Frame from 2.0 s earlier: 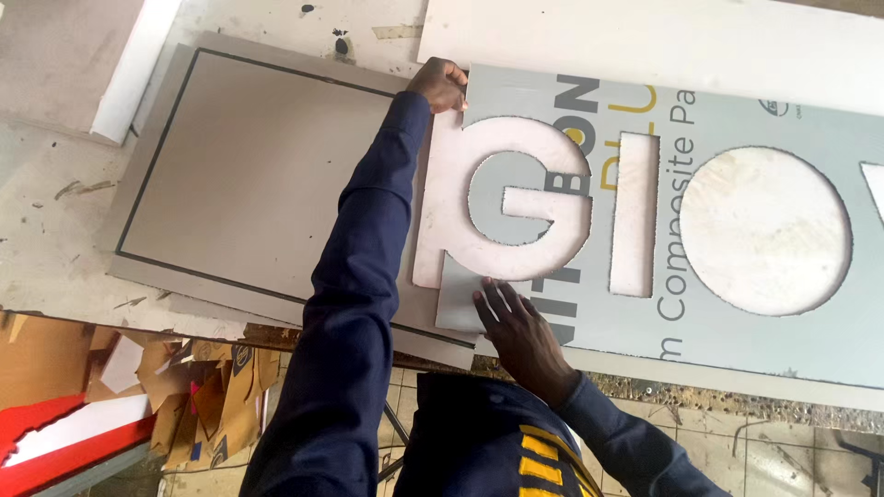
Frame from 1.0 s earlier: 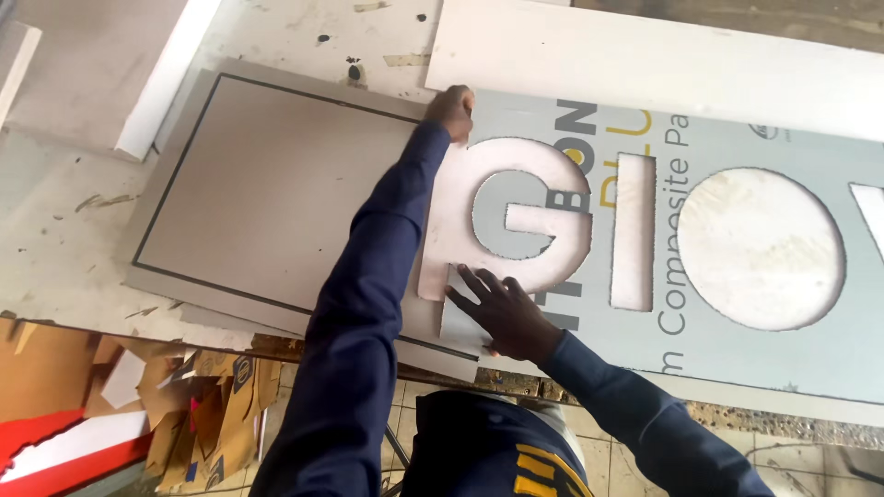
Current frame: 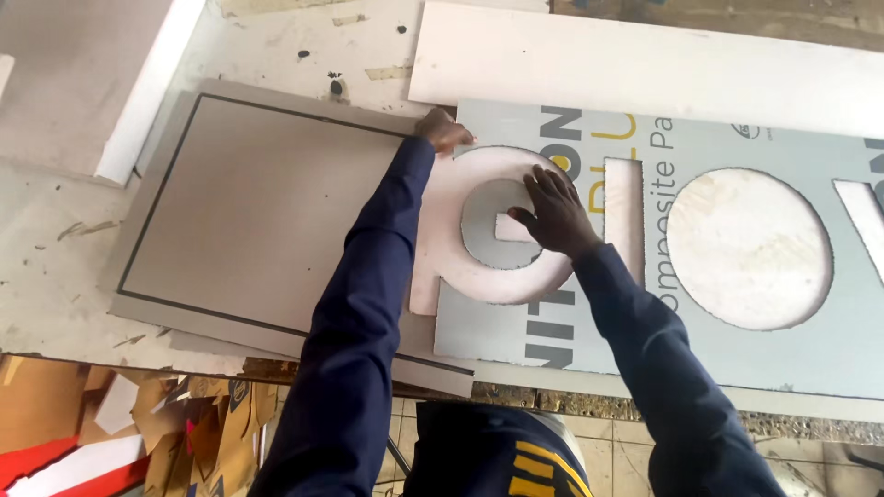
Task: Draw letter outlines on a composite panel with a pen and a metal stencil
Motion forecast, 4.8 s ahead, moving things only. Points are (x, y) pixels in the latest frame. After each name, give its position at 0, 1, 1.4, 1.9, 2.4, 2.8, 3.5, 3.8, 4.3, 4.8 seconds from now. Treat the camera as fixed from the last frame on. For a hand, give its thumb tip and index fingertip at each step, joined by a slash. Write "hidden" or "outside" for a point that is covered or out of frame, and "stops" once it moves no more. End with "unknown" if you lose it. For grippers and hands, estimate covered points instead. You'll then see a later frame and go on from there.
left hand: (470, 143)/(460, 143) (468, 140)/(456, 142) (450, 142)/(455, 130) (451, 129)/(456, 123) (446, 126)/(456, 125) (462, 127)/(455, 120) (467, 104)/(455, 114) (469, 119)/(453, 117) (456, 127)/(454, 118) (459, 263)/(465, 239)
right hand: (508, 212)/(524, 179) (504, 223)/(517, 182) (519, 213)/(524, 178) (522, 213)/(521, 179) (516, 220)/(519, 187) (515, 216)/(520, 185) (516, 218)/(522, 183) (519, 217)/(521, 184) (457, 310)/(450, 270) (475, 352)/(470, 315)

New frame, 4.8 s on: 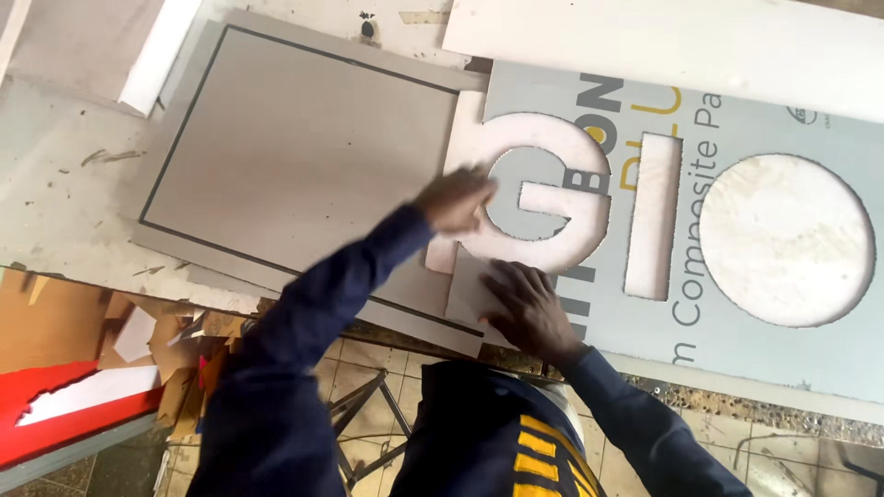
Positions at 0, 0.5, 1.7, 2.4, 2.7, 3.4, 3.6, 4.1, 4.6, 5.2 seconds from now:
grey composite panel with cut-out letters: (687, 228) (684, 231) (685, 251) (669, 228) (675, 231) (804, 256) stops
long white backing sheet: (785, 239) (780, 244) (787, 275) (761, 243) (766, 236) outside stops
left hand: (477, 227)/(485, 202) (457, 306)/(453, 273) (458, 314)/(452, 277) (434, 269)/(450, 244) (444, 263)/(452, 239) (506, 180)/(504, 125) (521, 171)/(517, 123) (610, 288)/(662, 213) (658, 272)/(672, 199) outside
right hand: (484, 316)/(483, 279) (491, 330)/(486, 281) (493, 330)/(486, 291) (480, 326)/(482, 281) (461, 319)/(461, 269) (581, 241)/(614, 209) (600, 245)/(629, 214) (741, 298)/(778, 266) outside outside

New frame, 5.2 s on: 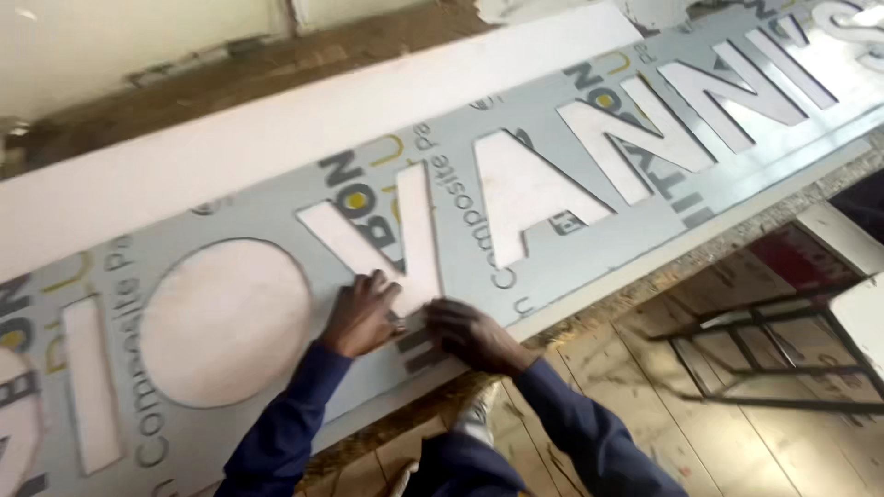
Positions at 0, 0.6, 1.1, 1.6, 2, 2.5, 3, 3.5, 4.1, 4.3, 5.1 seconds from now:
grey composite panel with cut-out letters: (497, 214) (497, 214) (497, 214) (497, 214) (497, 214) (731, 74) (788, 46) (819, 25) (811, 28) (806, 35) (813, 29)
left hand: (401, 328)/(396, 293) (596, 206)/(590, 166) (634, 179)/(634, 130) (686, 120)/(669, 102) (808, 72)/(794, 52) (856, 64)/(856, 24) (856, 67)/(859, 25) (856, 67)/(858, 25) (854, 65)/(851, 31) outside/(878, 0) outside
right hand: (432, 344)/(425, 322) (630, 186)/(631, 165) (718, 146)/(718, 122) (806, 92)/(808, 70) (857, 41)/(855, 35) outside outside outside outside outside outside

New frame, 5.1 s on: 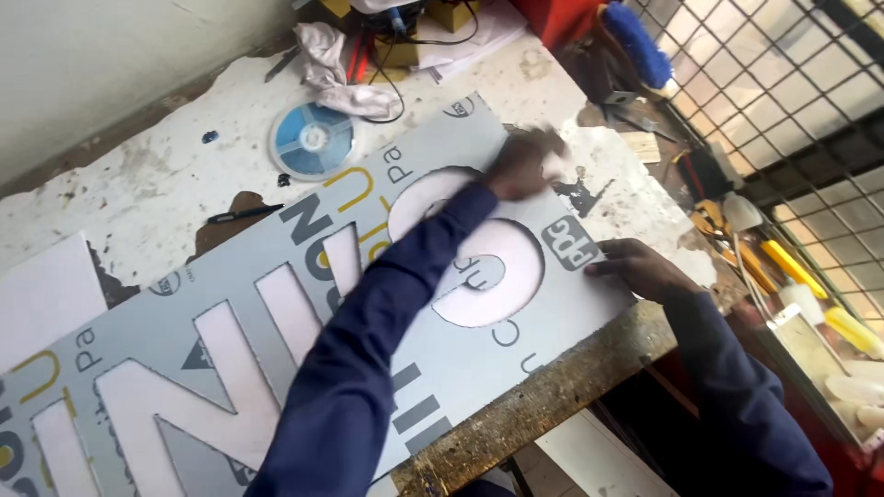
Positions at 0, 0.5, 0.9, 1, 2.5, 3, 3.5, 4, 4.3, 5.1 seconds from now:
grey composite panel with cut-out letters: (338, 324) (361, 316) (359, 308) (360, 308) (346, 312) (348, 314) (352, 309) (353, 312) (351, 315) (358, 309)
left hand: (564, 175)/(564, 151) (421, 149)/(416, 145) (413, 164)/(427, 154) (414, 163)/(430, 153) (421, 161)/(417, 153) (423, 158)/(413, 149) (420, 158)/(433, 148) (419, 156)/(431, 145) (423, 160)/(420, 145) (424, 156)/(419, 152)
right hand: (585, 272)/(577, 260) (587, 271)/(574, 259) (588, 274)/(573, 263) (589, 274)/(575, 266) (593, 274)/(583, 260) (602, 276)/(590, 259) (601, 276)/(589, 259) (601, 274)/(586, 256) (601, 276)/(597, 256) (629, 270)/(602, 254)

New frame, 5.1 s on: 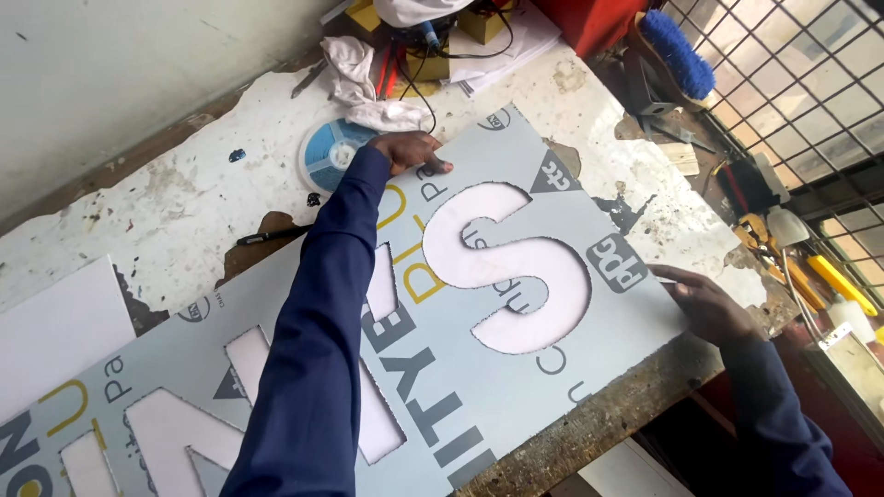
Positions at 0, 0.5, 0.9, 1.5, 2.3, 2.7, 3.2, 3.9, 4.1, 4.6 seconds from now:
right hand: (673, 291)/(640, 271) (669, 348)/(663, 348) (630, 387)/(635, 368) (614, 395)/(612, 380) (603, 373)/(601, 396) (595, 372)/(603, 383) (588, 371)/(596, 364) (582, 371)/(605, 364) (583, 369)/(604, 372) (598, 402)/(657, 378)

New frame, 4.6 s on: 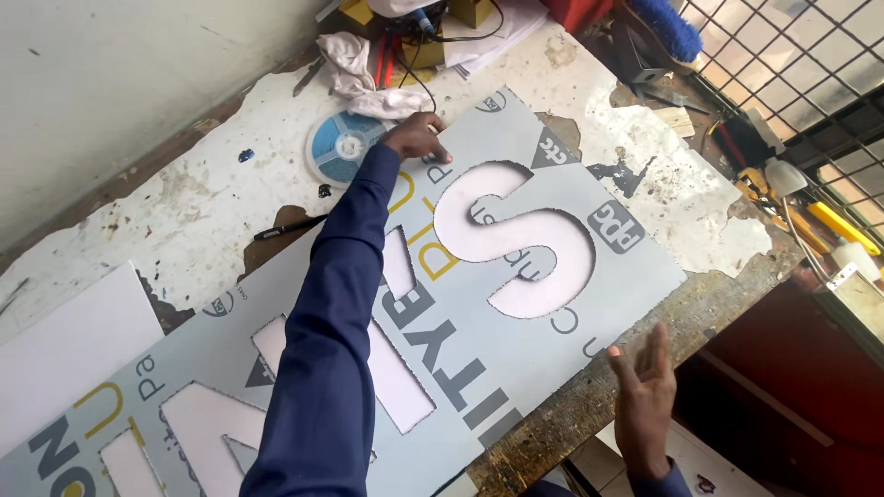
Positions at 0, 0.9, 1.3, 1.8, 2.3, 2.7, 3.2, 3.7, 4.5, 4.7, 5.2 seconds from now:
grey composite panel with cut-out letters: (394, 318) (324, 375) (324, 375) (324, 375) (326, 370) (324, 371) (326, 378) (313, 386) outside stops
black pen: (290, 228) (285, 224) (271, 225) stops
left hand: (447, 161)/(445, 136) (304, 221)/(300, 220) (326, 268)/(306, 236) (313, 365)/(273, 317) (311, 361)/(272, 312) (313, 360)/(273, 312) (313, 358)/(273, 313) (315, 359)/(276, 312) (203, 469)/(163, 400) (103, 489)/(49, 447) (105, 464)/(74, 427)
right hand: (613, 352)/(666, 325) (543, 363)/(551, 325) (501, 328)/(508, 292) (460, 219)/(481, 188) (554, 180)/(573, 148) (553, 167)/(563, 160) (550, 165)/(562, 168) (549, 181)/(560, 147) (358, 397)/(331, 338) (358, 399)/(332, 334) (245, 388)/(241, 355)

